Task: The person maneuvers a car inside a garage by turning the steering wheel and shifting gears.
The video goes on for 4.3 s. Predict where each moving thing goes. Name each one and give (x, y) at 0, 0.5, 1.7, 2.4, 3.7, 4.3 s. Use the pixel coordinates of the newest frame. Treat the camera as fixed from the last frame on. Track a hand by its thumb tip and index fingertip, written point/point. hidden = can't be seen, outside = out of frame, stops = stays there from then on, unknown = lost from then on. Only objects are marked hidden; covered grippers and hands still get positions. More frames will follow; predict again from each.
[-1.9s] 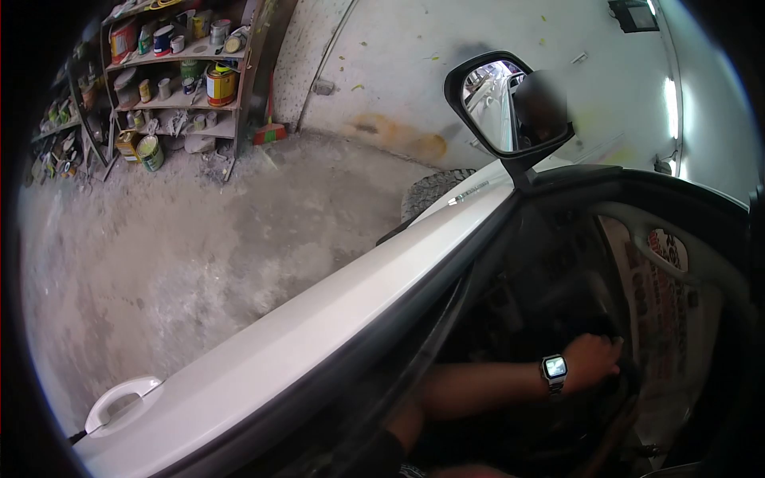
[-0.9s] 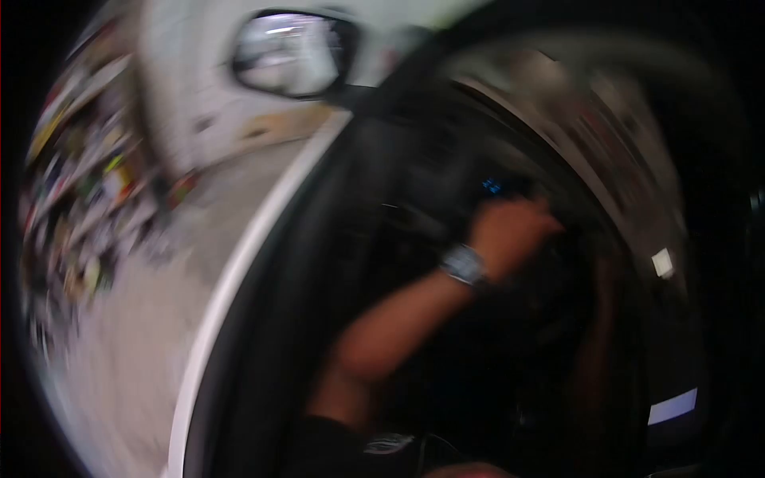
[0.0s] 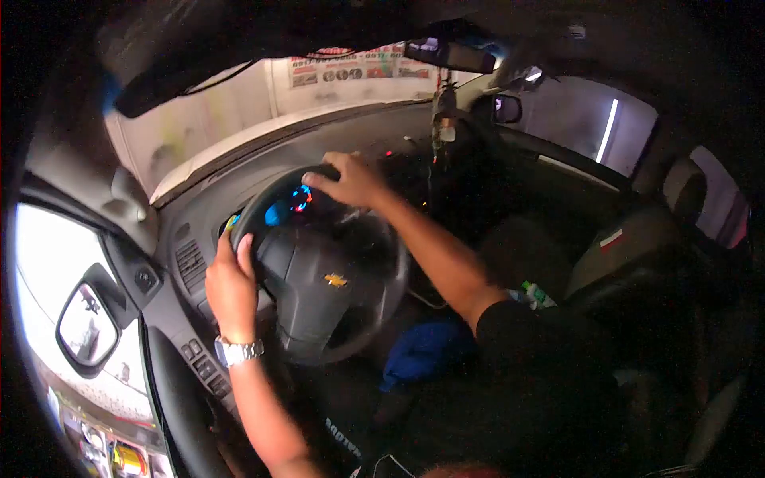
black Chevrolet steering wheel: (323, 263) (327, 264) (310, 291) (311, 330) (329, 363) (350, 423)
left hand: (246, 238)/(230, 231) (247, 238)/(231, 230) (234, 272)/(220, 279) (220, 328)/(200, 323) (227, 459)/(185, 437) outside
right hand: (306, 181)/(324, 165) (307, 184)/(328, 171) (314, 178)/(325, 162) (313, 189)/(319, 166) (343, 196)/(337, 174) (342, 238)/(334, 204)

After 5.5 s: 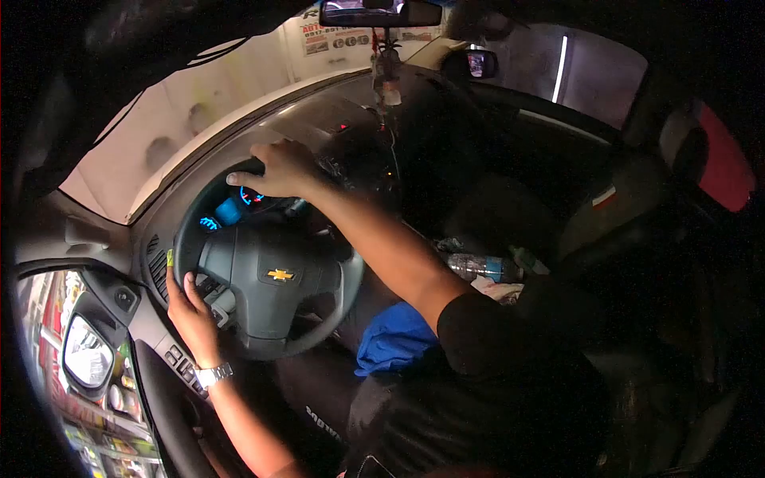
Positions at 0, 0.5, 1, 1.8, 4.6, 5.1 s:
black Chevrolet steering wheel: (270, 259) (260, 263) (265, 273) (267, 256) (269, 240) (268, 242)
left hand: (186, 276)/(170, 264) (189, 276)/(168, 262) (199, 280)/(178, 270) (204, 274)/(182, 267) (212, 262)/(187, 255) (212, 253)/(189, 247)
right hand: (234, 187)/(261, 163) (230, 186)/(254, 161) (250, 170)/(264, 146) (255, 160)/(266, 140) (251, 151)/(258, 139) (249, 153)/(256, 143)

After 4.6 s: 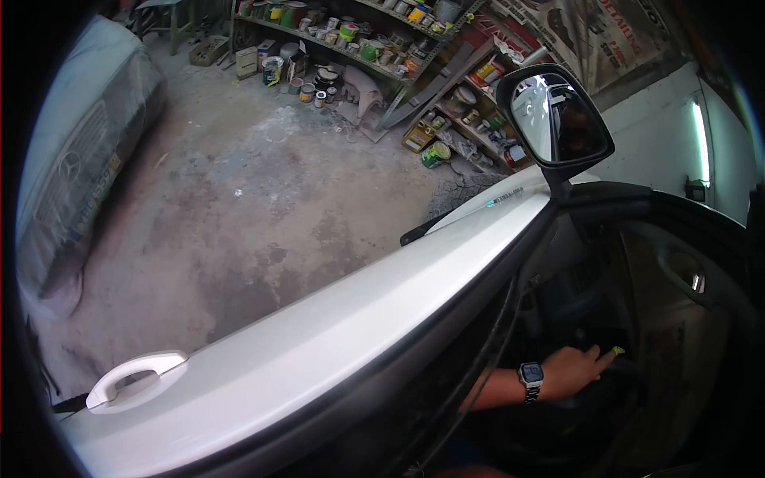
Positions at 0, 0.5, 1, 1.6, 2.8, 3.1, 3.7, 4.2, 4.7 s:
black Chevrolet steering wheel: (571, 415) (569, 410) (572, 404) hidden (614, 404) (615, 401) (614, 397) (611, 392) (600, 384)
left hand: (595, 378)/(612, 350) (599, 375)/(615, 348) (604, 372)/(620, 345) (603, 372)/(618, 344) (617, 366)/(629, 349) (616, 365)/(630, 348) (577, 394)/(580, 367) (647, 382)/(653, 367) (574, 386)/(571, 371)
right hand: (641, 410)/(644, 407) (640, 403)/(642, 401) (630, 397)/(639, 389) (647, 386)/(652, 387) (656, 386)/(655, 383) (655, 383)/(653, 382) (651, 346)/(647, 352) (529, 392)/(527, 382) (608, 425)/(600, 414)

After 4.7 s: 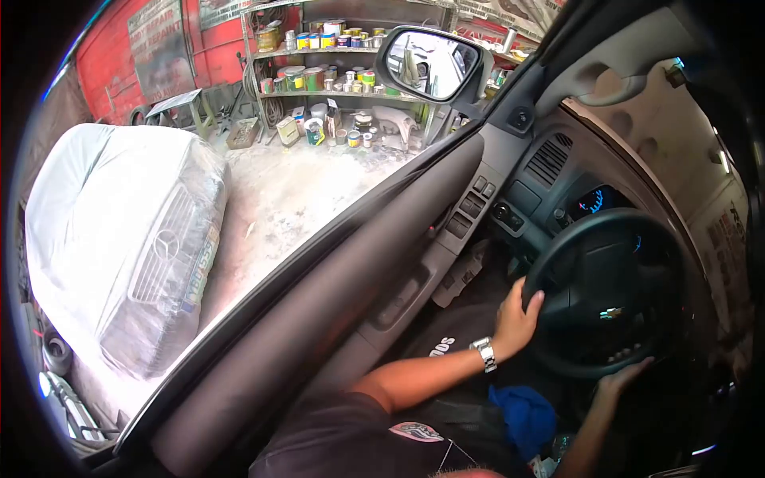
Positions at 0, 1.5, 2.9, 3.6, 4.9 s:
black Chevrolet steering wheel: (604, 294) (613, 300) stops
left hand: (541, 293)/(532, 277) (716, 347)/(719, 324) (677, 274)/(676, 251) (547, 308)/(545, 306) (551, 307)/(551, 302)
right hand: (653, 357)/(638, 346) (624, 202)/(636, 215) (504, 332)/(513, 323) (672, 351)/(650, 348) (675, 353)/(652, 350)

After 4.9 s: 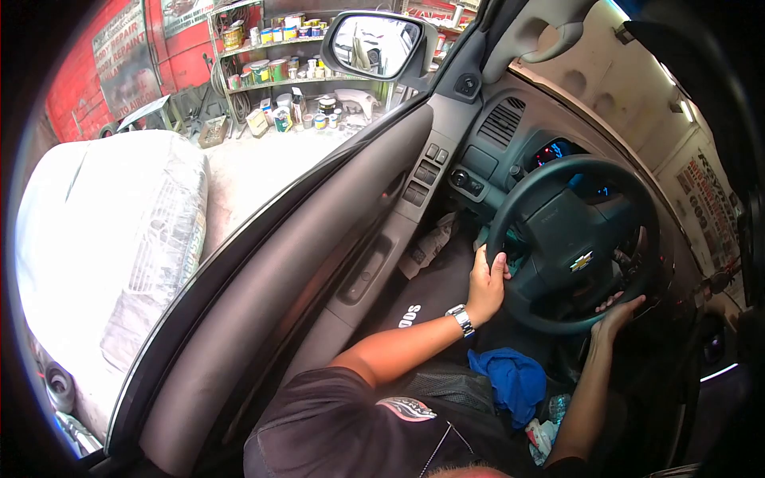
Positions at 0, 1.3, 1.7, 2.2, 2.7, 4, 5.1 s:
black Chevrolet steering wheel: (573, 245) (604, 267) (568, 240) (591, 253) (595, 258) (568, 239) (534, 227)
gear shift lever with silver knob: hidden (593, 370) (599, 338) (598, 345) (596, 353) stops
left hand: (502, 253)/(503, 250) (668, 217)/(645, 198) (588, 342)/(589, 337) (540, 356)/(542, 354) (637, 182)/(629, 164) (434, 207)/(449, 182) (395, 207)/(405, 181)
right hand: (645, 297)/(619, 296) (600, 359)/(591, 367) (608, 324)/(600, 334) (631, 192)/(637, 197) (510, 331)/(498, 341) (610, 294)/(602, 298) (610, 299)/(607, 296)

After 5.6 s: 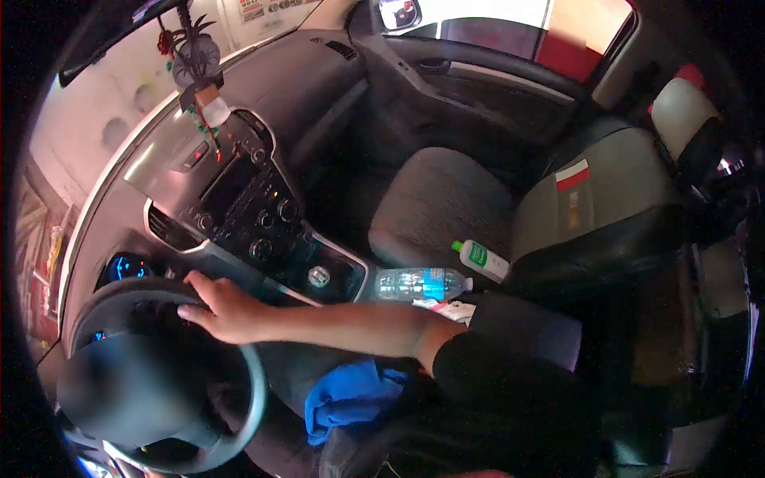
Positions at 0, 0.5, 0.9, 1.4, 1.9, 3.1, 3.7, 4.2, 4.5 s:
black Chevrolet steering wheel: (165, 380) (165, 375) (164, 378) (167, 376) (165, 376) (162, 374) (150, 398) (187, 339) (168, 384)
left hand: (166, 464)/(138, 455) (71, 389)/(75, 377) (65, 361)/(77, 366) (79, 305)/(77, 304) (290, 358)/(283, 351) (292, 367)/(289, 362) (86, 300)/(94, 318) (271, 304)/(277, 294) (272, 344)/(279, 327)
right hand: (187, 310)/(190, 289) (483, 84)/(484, 74) (534, 91)/(558, 86) (383, 84)/(379, 79) (104, 356)/(94, 310) (106, 324)/(104, 295) (239, 410)/(238, 414) (123, 380)/(106, 348) (149, 321)/(154, 293)

